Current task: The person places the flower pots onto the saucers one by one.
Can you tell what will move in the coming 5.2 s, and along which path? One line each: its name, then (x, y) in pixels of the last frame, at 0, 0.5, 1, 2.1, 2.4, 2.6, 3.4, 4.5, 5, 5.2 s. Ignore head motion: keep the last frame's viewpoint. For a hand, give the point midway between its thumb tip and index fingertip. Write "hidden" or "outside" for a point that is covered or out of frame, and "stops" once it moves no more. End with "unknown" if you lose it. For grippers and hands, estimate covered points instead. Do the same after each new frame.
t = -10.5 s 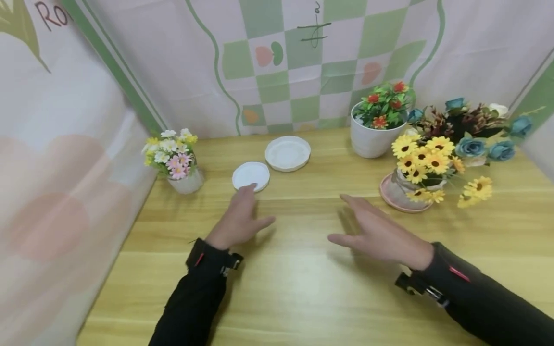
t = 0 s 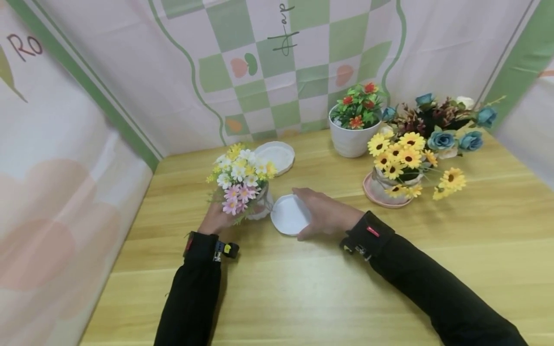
pot of pink, white and yellow daisies: (245, 187) (266, 186) (285, 196) (286, 196) (282, 196) (275, 196) (233, 194) (200, 175) (196, 168) (196, 168)
left hand: (251, 194) (284, 188) (291, 200) unknown
right hand: (307, 212) (304, 214) (303, 213) (306, 228) (303, 232) (292, 224) (264, 219) (228, 194) (227, 182) (227, 182)

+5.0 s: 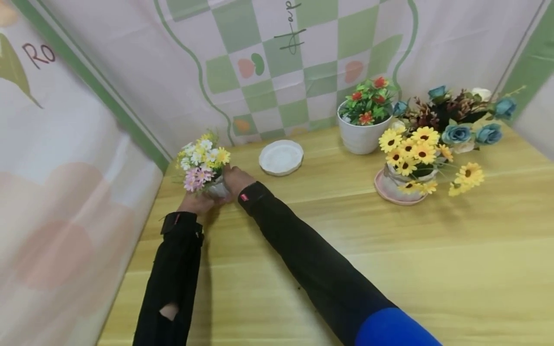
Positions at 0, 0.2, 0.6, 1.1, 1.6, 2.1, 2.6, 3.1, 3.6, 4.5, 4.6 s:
large white scalloped saucer: (281, 158) (281, 158) (281, 158) (281, 158) (281, 158) (281, 157) (281, 157) (281, 160) (281, 171) (296, 203) (299, 209)
left hand: (233, 192) (232, 191) (228, 193) (254, 205) (284, 169) (285, 159) (287, 161) (288, 163) (286, 174) (298, 206) (298, 210)
right hand: (236, 182) (236, 182) (255, 177) (337, 158) (370, 138) (379, 122) stops

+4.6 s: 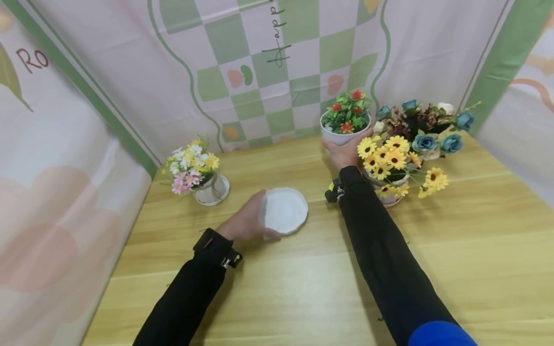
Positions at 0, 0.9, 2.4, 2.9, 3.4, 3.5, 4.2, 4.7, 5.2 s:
large white scalloped saucer: (284, 210) (284, 221) (285, 221) (284, 219) (284, 219) (284, 219) (284, 220) (284, 224) (284, 224)
white pot with red flowers: (346, 128) (338, 133) (311, 164) (307, 168) (307, 168) (307, 168) (294, 169) (283, 190) (282, 193)
left hand: (284, 212) (286, 223) (284, 221) (284, 220) (284, 220) (284, 220) (284, 219) (288, 215) (286, 211)
right hand: (359, 130) (353, 134) (328, 166) (325, 169) (325, 169) (325, 168) (312, 172) (300, 190) (303, 193)

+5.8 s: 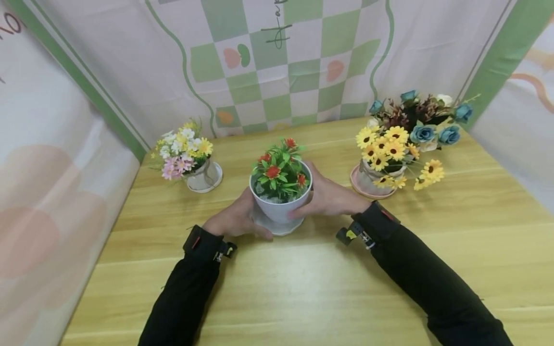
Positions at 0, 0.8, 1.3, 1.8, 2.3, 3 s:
large white scalloped saucer: (280, 214) (279, 215) (279, 216) (280, 215) (277, 205) (270, 184)
white pot with red flowers: (280, 187) (279, 188) (277, 187) (278, 187) (275, 178) (269, 157)
left hand: (282, 200) (284, 203) (283, 202) (284, 202) (280, 197) (276, 178)
right hand: (301, 187) (298, 204) (297, 204) (298, 204) (296, 197) (298, 186)

